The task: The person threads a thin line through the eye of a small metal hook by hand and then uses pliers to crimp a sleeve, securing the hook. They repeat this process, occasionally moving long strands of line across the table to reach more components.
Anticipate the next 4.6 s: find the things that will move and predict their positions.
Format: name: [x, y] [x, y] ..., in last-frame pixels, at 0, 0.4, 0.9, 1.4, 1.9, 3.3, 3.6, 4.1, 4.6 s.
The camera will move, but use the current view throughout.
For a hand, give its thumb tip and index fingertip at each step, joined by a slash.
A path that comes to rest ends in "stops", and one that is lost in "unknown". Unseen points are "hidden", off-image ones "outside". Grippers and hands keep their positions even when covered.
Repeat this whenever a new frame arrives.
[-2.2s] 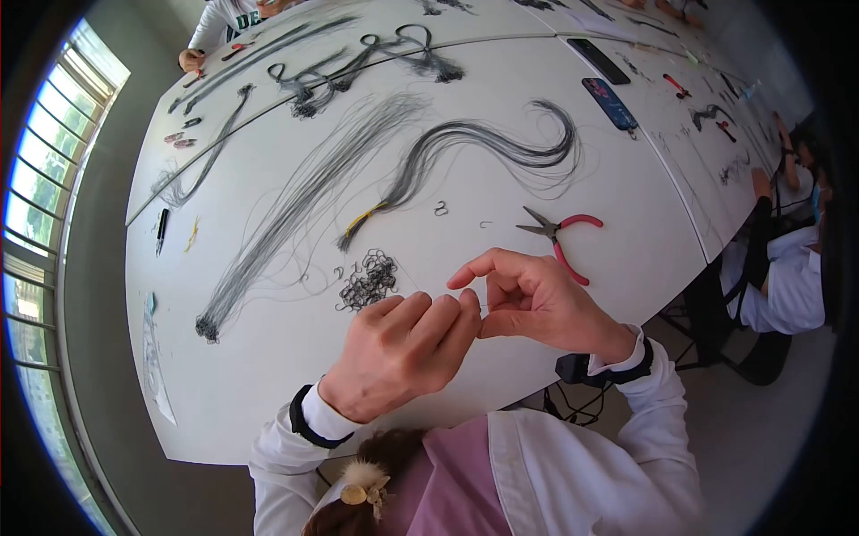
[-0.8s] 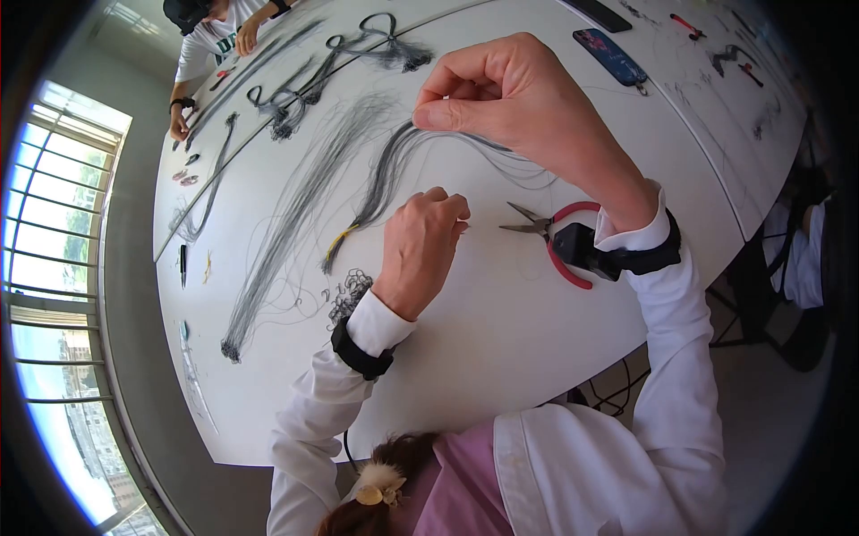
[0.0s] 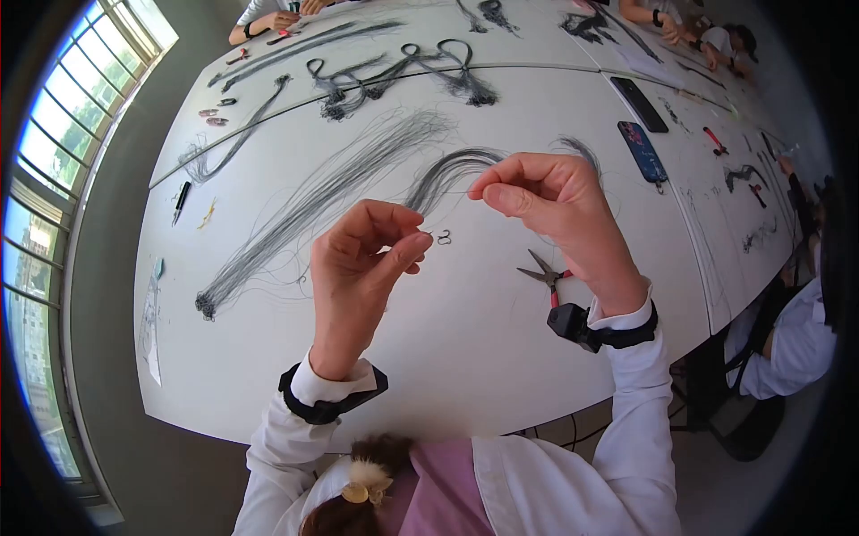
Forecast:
small metal hook: [427, 232] [321, 204] [311, 222] [301, 241] [287, 216] [281, 234] [276, 239] [268, 244] [277, 248]
single thin gray line: [459, 201] [345, 211] [295, 214] [302, 206] [318, 212] [312, 224] [311, 232] [300, 237] [305, 242]
left hand: [429, 238]/[423, 231] [322, 206]/[342, 201] [275, 204]/[294, 194] [279, 206]/[301, 202] [285, 205]/[305, 219] [281, 218]/[305, 239] [271, 229]/[306, 251] [282, 249]/[285, 259] [292, 256]/[289, 263]
right hand: [486, 194]/[479, 200] [372, 216]/[353, 207] [287, 211]/[312, 134] [296, 214]/[311, 141] [317, 220]/[316, 162] [334, 218]/[319, 212] [335, 222]/[317, 216] [323, 232]/[302, 224] [303, 244]/[283, 222]

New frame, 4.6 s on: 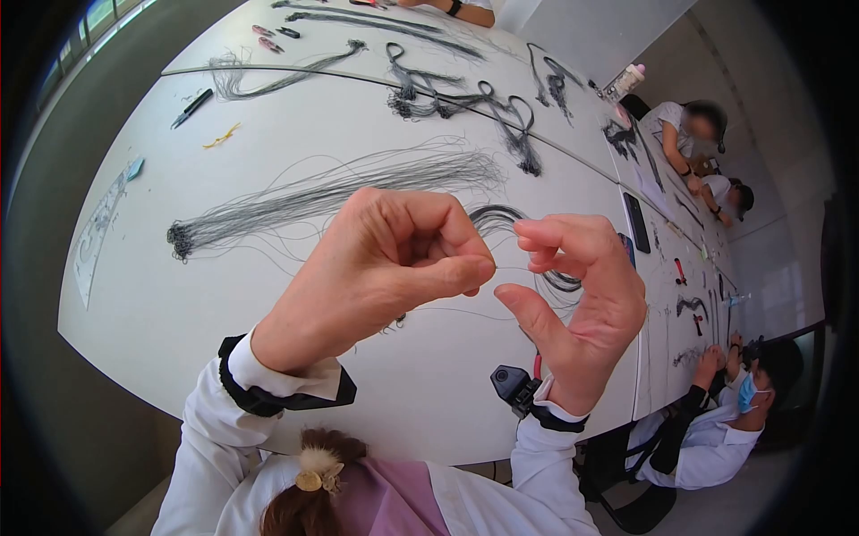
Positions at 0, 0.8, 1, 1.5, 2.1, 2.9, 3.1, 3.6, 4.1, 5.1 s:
single thin gray line: [507, 269] [505, 241] [493, 235] hidden hidden [514, 257] [505, 257] [506, 261] [504, 263] [497, 265]
left hand: [480, 275]/[466, 277] [489, 242]/[472, 252] [486, 228]/[470, 241] [486, 244]/[467, 254] [394, 230]/[388, 240] [465, 261]/[468, 259] [465, 262]/[469, 262] [472, 264]/[476, 260] [476, 265]/[484, 260] [469, 275]/[473, 268]
right hand: [501, 270]/[519, 247] [516, 248]/[529, 213] [476, 255]/[440, 236] [645, 203]/[632, 175] [702, 242]/[695, 228] [535, 261]/[550, 248] [515, 265]/[532, 250] [518, 273]/[533, 252] [508, 272]/[523, 253] [498, 275]/[506, 265]

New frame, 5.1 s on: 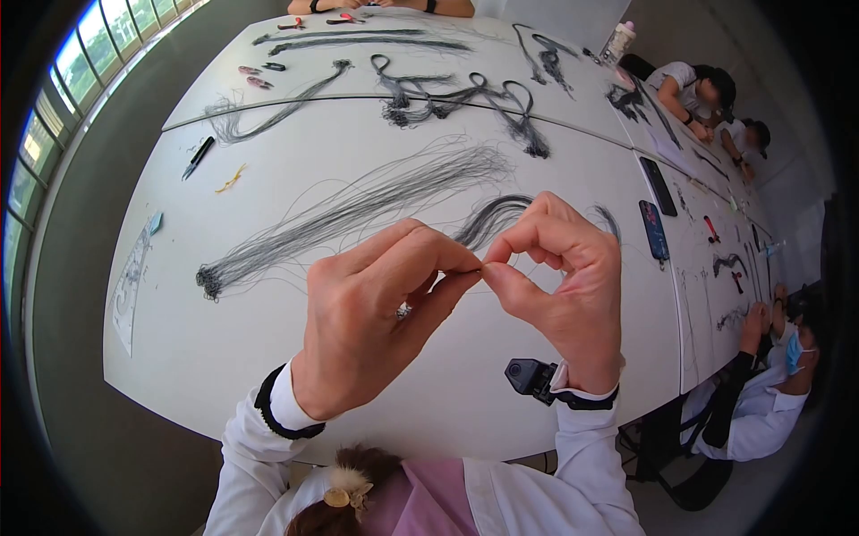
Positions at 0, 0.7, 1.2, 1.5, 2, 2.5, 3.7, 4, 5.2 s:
small metal hook: [481, 269] [481, 285] [442, 243] [461, 255] [492, 296] hidden [480, 277] [473, 274] [473, 288]
single thin gray line: [485, 267] [498, 285] [443, 265] [467, 275] [501, 299] [482, 277] stops
left hand: [459, 280]/[456, 275] [456, 288]/[450, 285] [418, 254]/[410, 253] [429, 265]/[438, 260] [463, 290]/[467, 294] [450, 284]/[456, 276] [444, 284]/[450, 280] [450, 280]/[445, 275] [445, 301]/[434, 295]
right hand: [490, 275]/[495, 264] [508, 270]/[515, 260] [449, 294]/[457, 279] [495, 306]/[499, 289] [507, 257]/[516, 250] [469, 283]/[470, 264] [487, 277]/[495, 267] [479, 283]/[489, 266] [489, 264]/[485, 254]

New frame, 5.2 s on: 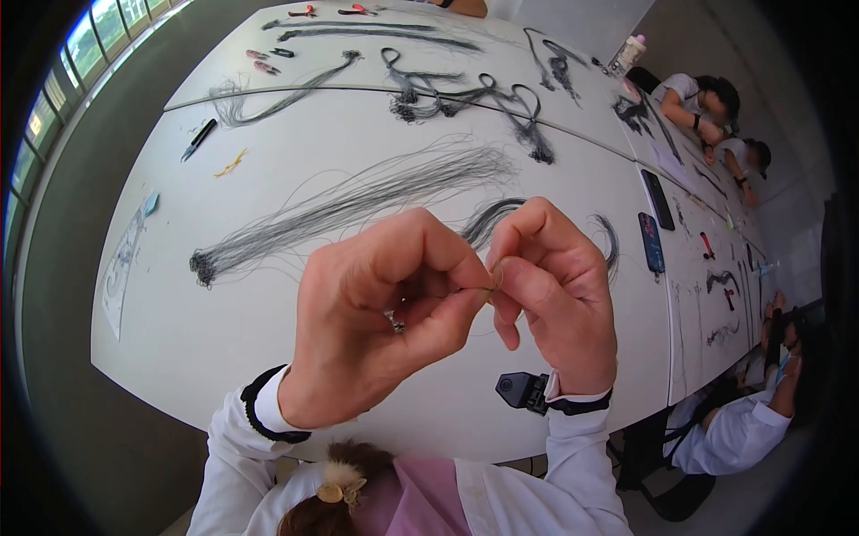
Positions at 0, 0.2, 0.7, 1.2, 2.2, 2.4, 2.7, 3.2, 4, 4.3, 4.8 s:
small metal hook: [490, 291] [497, 299] [503, 308] [476, 265] [481, 268] [482, 275] [490, 290] [496, 293] [474, 262] [488, 285] [490, 287]
single thin gray line: [498, 280] [501, 290] [499, 297] [480, 272] [477, 279] [481, 284] [494, 286] [497, 285] [489, 273] [491, 283] [500, 292]
left hand: [460, 302]/[451, 295] [463, 310]/[458, 307] [475, 313]/[471, 307] [444, 270]/[450, 270] [444, 276]/[453, 270] [452, 277]/[452, 278] [464, 291]/[456, 291] [468, 296]/[456, 299] [440, 268]/[437, 272] [450, 285]/[447, 289] [458, 295]/[450, 296]
right hand: [508, 267]/[504, 257] [499, 272]/[498, 265] [487, 281]/[487, 272] [454, 293]/[462, 272] [503, 309]/[488, 297] [502, 308]/[495, 296] [509, 291]/[518, 278] [506, 271]/[514, 256] [475, 294]/[487, 281] [509, 291]/[517, 277] [497, 268]/[511, 254]

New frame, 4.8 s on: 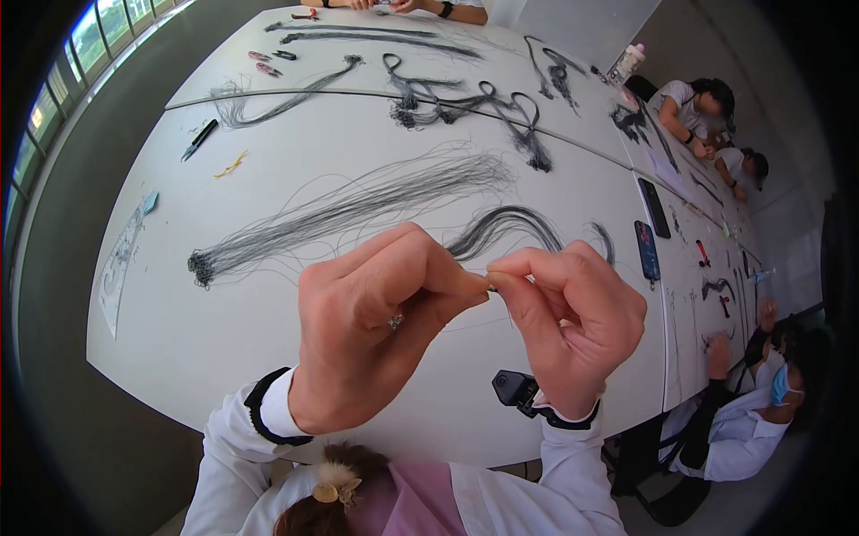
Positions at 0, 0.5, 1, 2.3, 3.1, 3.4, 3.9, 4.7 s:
small metal hook: [490, 291] [481, 271] [480, 263] [461, 248] [476, 263] [491, 279] [484, 279] [466, 253]
single thin gray line: [499, 295] [501, 287] [494, 274] [478, 253] [481, 272] [494, 274] [492, 287] [465, 263]
left hand: [458, 298]/[450, 299] [455, 281]/[447, 279] [450, 272]/[449, 268] [436, 261]/[435, 255] [436, 275]/[442, 274] [453, 284]/[453, 286] [453, 288]/[455, 288] [435, 264]/[438, 260]
right hand: [496, 272]/[510, 258] [476, 271]/[471, 259] [497, 281]/[510, 258] [463, 287]/[482, 267] [494, 293]/[503, 279] [503, 264]/[518, 254] [493, 264]/[502, 260] [462, 277]/[472, 272]

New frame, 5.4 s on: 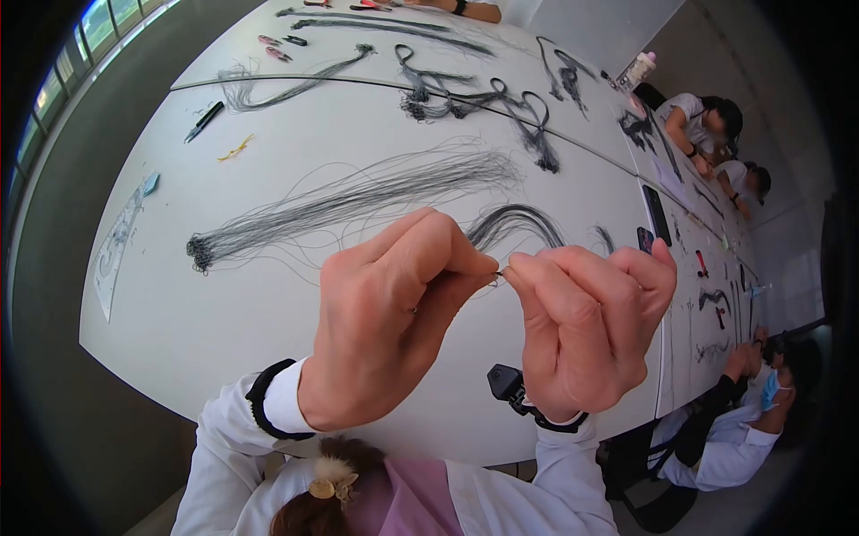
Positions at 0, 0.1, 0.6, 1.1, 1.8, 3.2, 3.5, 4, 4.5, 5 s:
small metal hook: [498, 273] [502, 276] [505, 280] [505, 275] [499, 262] [492, 257] [506, 278] [510, 287] [505, 275] [494, 261]
single thin gray line: [505, 268] [509, 265] [511, 272] [508, 290] [507, 267] [492, 266] [511, 274] [510, 274] [510, 290] [507, 270]
left hand: [462, 273]/[461, 276] [465, 276]/[463, 280] [471, 286]/[469, 286] [469, 279]/[470, 281] [465, 266]/[466, 260] [451, 269]/[456, 266] [468, 281]/[466, 287] [471, 289]/[471, 293] [476, 282]/[470, 284] [464, 264]/[456, 265]
right hand: [513, 272]/[527, 263] [513, 265]/[531, 254] [506, 272]/[533, 258] [496, 271]/[507, 266] [504, 272]/[517, 257] [513, 301]/[503, 293] [518, 278]/[540, 265] [515, 261]/[533, 255] [491, 279]/[498, 272] [502, 276]/[521, 248]

